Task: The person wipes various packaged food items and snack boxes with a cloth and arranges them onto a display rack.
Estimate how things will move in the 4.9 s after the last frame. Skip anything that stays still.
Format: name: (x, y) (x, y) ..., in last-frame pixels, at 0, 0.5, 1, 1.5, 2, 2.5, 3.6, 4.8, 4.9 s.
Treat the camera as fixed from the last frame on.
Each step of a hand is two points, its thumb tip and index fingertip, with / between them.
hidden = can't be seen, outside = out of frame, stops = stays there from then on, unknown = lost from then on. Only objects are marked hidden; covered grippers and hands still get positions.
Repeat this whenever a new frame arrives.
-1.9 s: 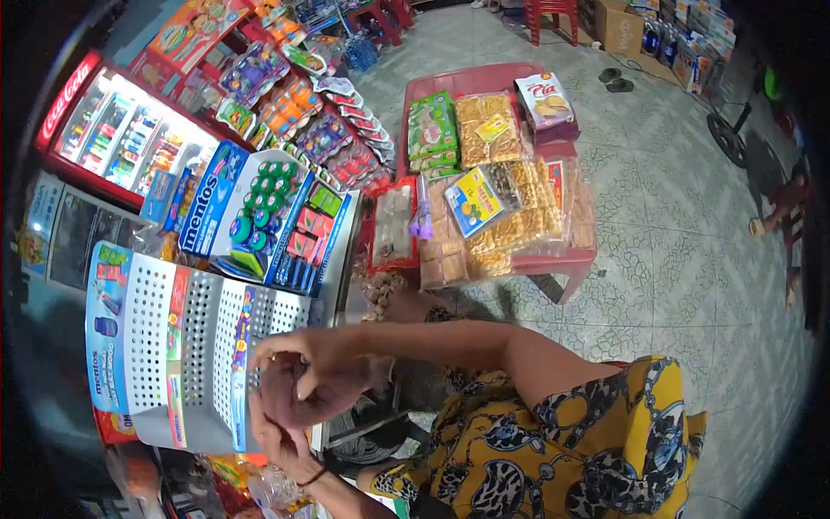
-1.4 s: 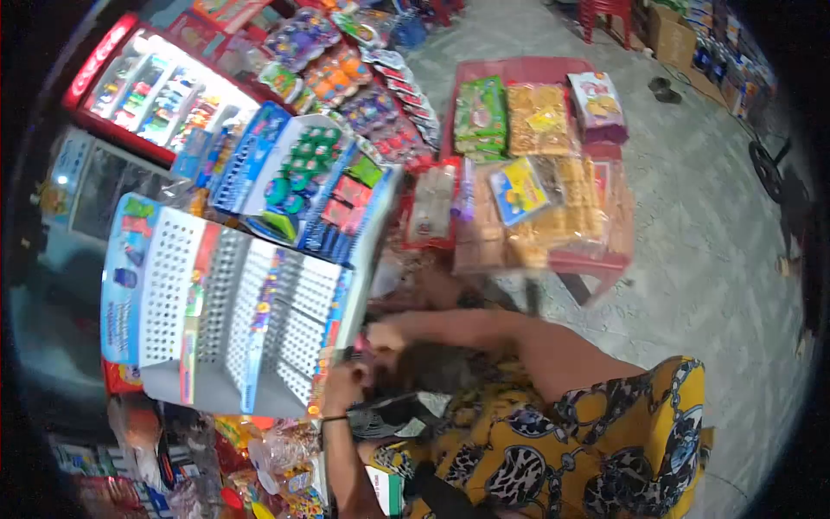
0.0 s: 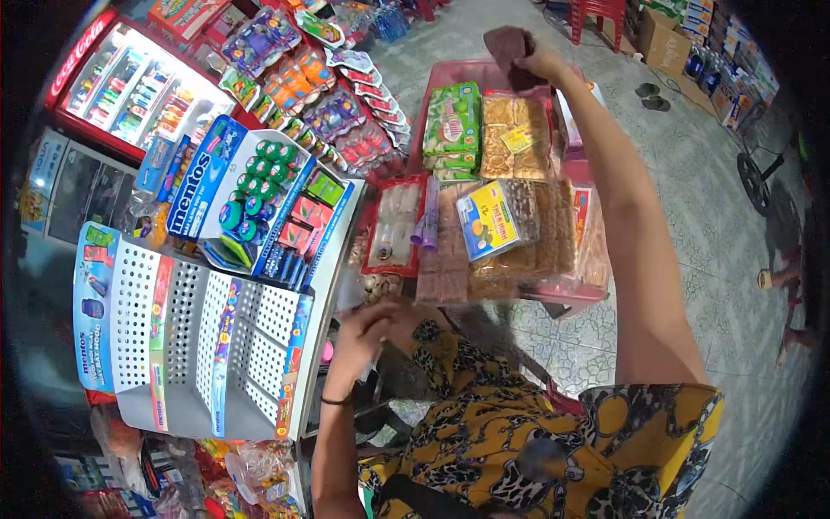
maroon cleaning cloth: (511, 54) (489, 85) stops
dark candy packs with yellow-blue labels: (495, 217) (497, 215) (507, 232) (479, 237) (316, 325) (248, 392) (132, 374) (123, 384) (126, 390)
left hand: (386, 322)/(393, 307) (486, 240)/(463, 217) (502, 254)/(502, 234) (460, 262)/(462, 250) (303, 361)/(301, 330) (251, 421)/(223, 390) (126, 398)/(118, 394) (101, 387)/(107, 389) (98, 372)/(113, 386)
right hand: (508, 59)/(519, 41) (538, 202)/(542, 190) (536, 232)/(541, 231) (525, 250)/(532, 221) (332, 310)/(311, 267) (242, 406)/(227, 368) (131, 375)/(119, 364) (138, 393)/(121, 371) (141, 395)/(122, 383)

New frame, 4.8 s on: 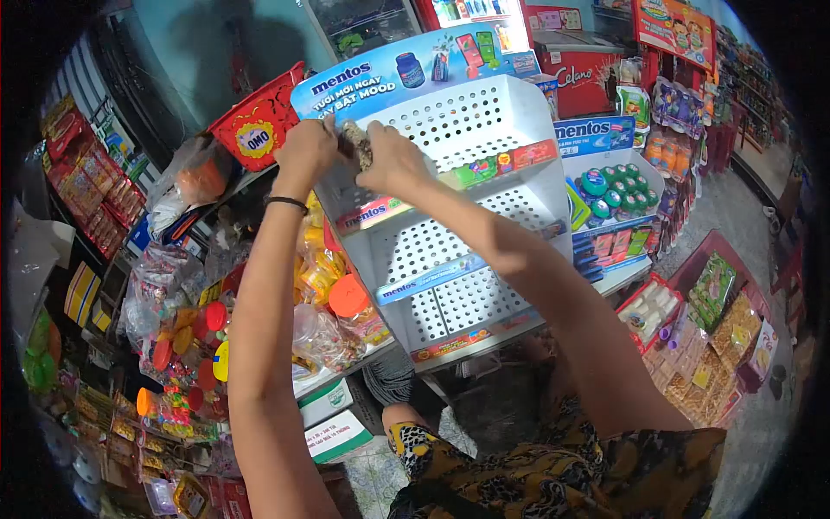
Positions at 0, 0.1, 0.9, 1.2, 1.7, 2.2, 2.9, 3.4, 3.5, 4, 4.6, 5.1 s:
purple candy tubes: (668, 325) (668, 325) (668, 325) (668, 325) (668, 325) (668, 325) (675, 321) (680, 317) (690, 329) (700, 347) (678, 330) (708, 349)
clear pack of square wafers: (688, 344) (688, 344) (688, 344) (688, 344) (688, 344) (688, 344) (687, 345) (693, 357) (707, 371) (744, 361) (719, 357) (721, 383)
left hand: (330, 119)/(321, 129) (351, 107)/(327, 137) (325, 150)/(335, 123) (329, 149)/(335, 126) (322, 149)/(328, 115) (618, 256)/(646, 254) (673, 340)/(681, 310) (674, 333)/(676, 308) (683, 340)/(689, 315) (697, 361)/(692, 341) (648, 369)/(645, 351) (698, 348)/(707, 337)
right hand: (365, 176)/(377, 140) (364, 181)/(364, 148) (359, 164)/(371, 155) (363, 169)/(374, 160) (631, 410)/(608, 396) unknown

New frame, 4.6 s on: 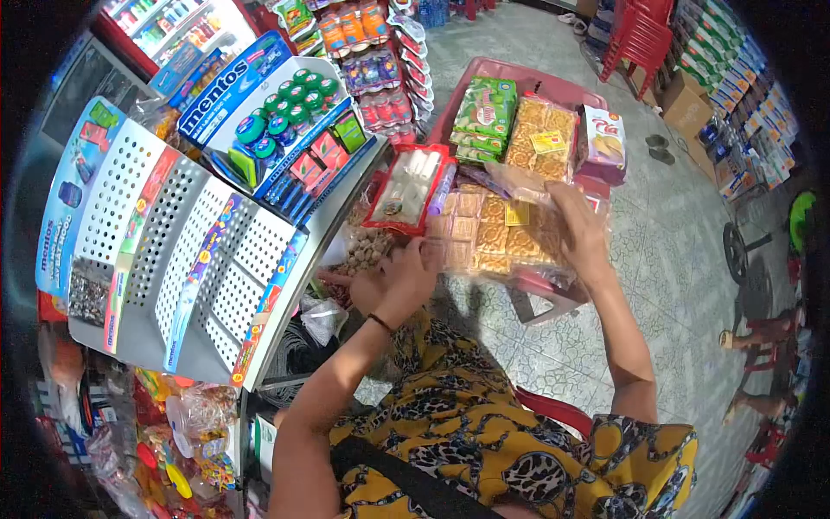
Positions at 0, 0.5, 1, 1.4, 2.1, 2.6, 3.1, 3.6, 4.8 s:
purple candy tubes: (444, 188) (501, 183) (458, 171) (305, 337) outside outside hidden hidden hidden
clear pack of square wafers: (521, 184) (544, 206) (515, 220) (499, 322) hidden hidden (526, 227) (545, 207) (252, 283)
clear pack of square wafers: (454, 234) (454, 234) (454, 234) (454, 234) (454, 234) (454, 234) (454, 234) (454, 234) (283, 288)
left hand: (431, 250)/(418, 234) (485, 190)/(491, 172) (469, 189)/(457, 168) (316, 350)/(300, 325) outside outside (245, 494)/(232, 485) (427, 262)/(415, 253) (263, 340)/(243, 267)
right hand: (553, 222)/(553, 187) (585, 250)/(577, 221) (556, 250)/(545, 222) (382, 312)/(360, 269) (269, 410)/(252, 413) (276, 359)/(262, 361) (529, 179)/(532, 165) (550, 211)/(576, 186) (299, 272)/(292, 226)

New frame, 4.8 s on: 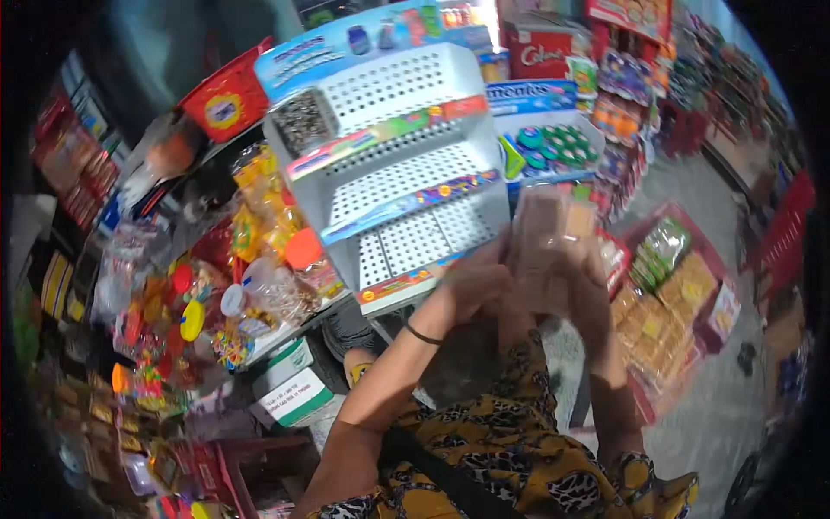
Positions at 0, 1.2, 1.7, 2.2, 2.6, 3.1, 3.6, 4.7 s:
clear pack of square wafers: (550, 240) (226, 79) (283, 67) (299, 85) stops
clear pack of square wafers: (542, 259) (228, 82) (285, 70) hidden hidden hidden hidden hidden
left hand: (523, 279)/(531, 225) (213, 83)/(203, 74) (276, 76)/(267, 61) (277, 95)/(260, 83) (264, 85)/(271, 76) (264, 100)/(265, 85) (266, 98)/(268, 89) (285, 120)/(279, 95)
right hand: (561, 259)/(564, 228) (306, 123)/(312, 105) (316, 119)/(318, 95) (312, 118)/(316, 103) (308, 123)/(312, 101) (326, 131)/(329, 95) (328, 126)/(328, 110) (310, 136)/(308, 101)

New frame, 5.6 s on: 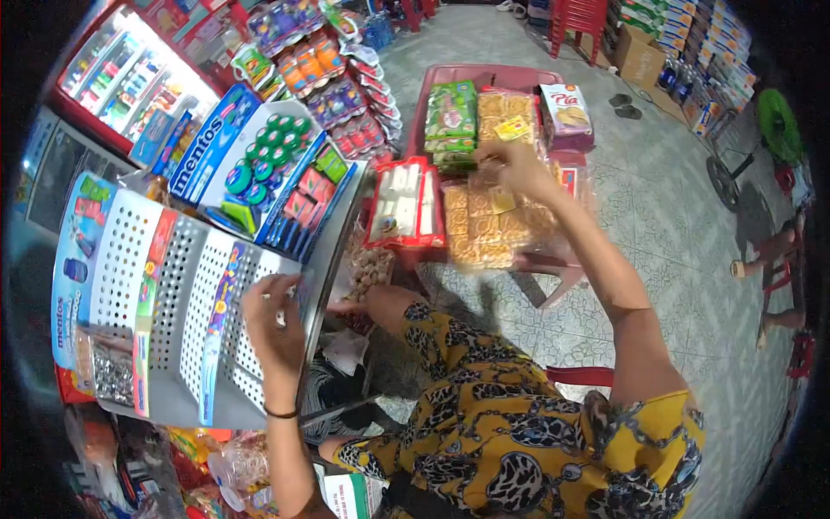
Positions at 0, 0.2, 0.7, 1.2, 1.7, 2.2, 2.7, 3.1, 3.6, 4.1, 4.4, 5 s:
golden cracker pack with yellow label: (506, 122) (506, 122) (502, 133) (551, 167) (513, 191) (496, 198) stops
red-edged pack of white sweets: (399, 201) (399, 201) (399, 201) (399, 201) (399, 201) (408, 197) (421, 194) (410, 194) (399, 199) hidden hidden hidden
white and purple Pia cake bags: (565, 114) (565, 114) (565, 114) (565, 114) (565, 114) (565, 114) (565, 114) (563, 111) (582, 105) (460, 95) (389, 207) (445, 171)
left hand: (282, 298)/(290, 278) (384, 254)/(393, 230) (462, 237)/(457, 222) (483, 221)/(486, 224) (446, 211)/(447, 205) (405, 221)/(379, 214) (422, 224)/(399, 204) (443, 230)/(437, 227) (441, 222)/(437, 211) (470, 109)/(405, 75) (373, 206)/(371, 167) (412, 131)/(439, 126)
right hand: (486, 170)/(481, 161) (538, 133)/(547, 127) (509, 140)/(526, 129) (566, 148)/(560, 148) (530, 185)/(541, 174) (512, 192)/(515, 167) (504, 195)/(508, 164) (578, 121)/(582, 124) (605, 113)/(610, 118) (557, 115)/(557, 126) (424, 209)/(425, 137) (504, 89)/(498, 78)

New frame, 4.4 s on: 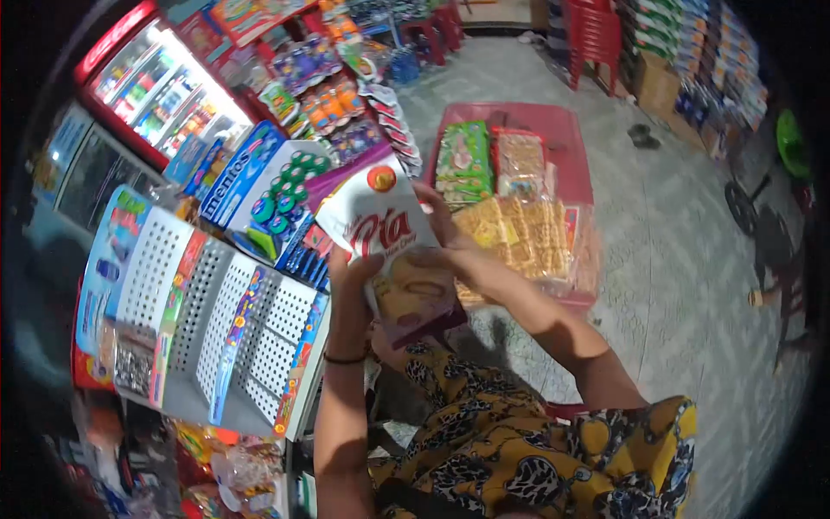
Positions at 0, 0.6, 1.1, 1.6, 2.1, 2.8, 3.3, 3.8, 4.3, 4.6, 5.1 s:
maroon cleaning cloth: hidden hidden (549, 111) (448, 233) (453, 242) (456, 271) (474, 218) (441, 184) (450, 246) (424, 226) (434, 306)
white and purple Pia cake bags: (386, 247) (452, 206) (464, 222) (438, 205) (441, 210) (458, 218) (484, 223) (476, 250) (472, 269) (484, 266) (443, 237)
left hand: (369, 246)/(371, 211) (414, 176)/(440, 171) (435, 206)/(443, 208) (389, 223)/(405, 199) (424, 234)/(413, 221) (436, 258)/(431, 227) (522, 283)/(502, 230) (427, 197)/(425, 190) (459, 248)/(459, 217) (425, 244)/(427, 219) (432, 265)/(428, 250)
right hand: (410, 251)/(417, 186) (505, 131)/(501, 120) (570, 114)/(572, 111) (433, 269)/(412, 252) (472, 184)/(483, 199) (474, 203)/(477, 181) (501, 208)/(501, 182) (500, 223)/(482, 209) (483, 249)/(467, 227) (503, 230)/(467, 227) (455, 205)/(468, 172)

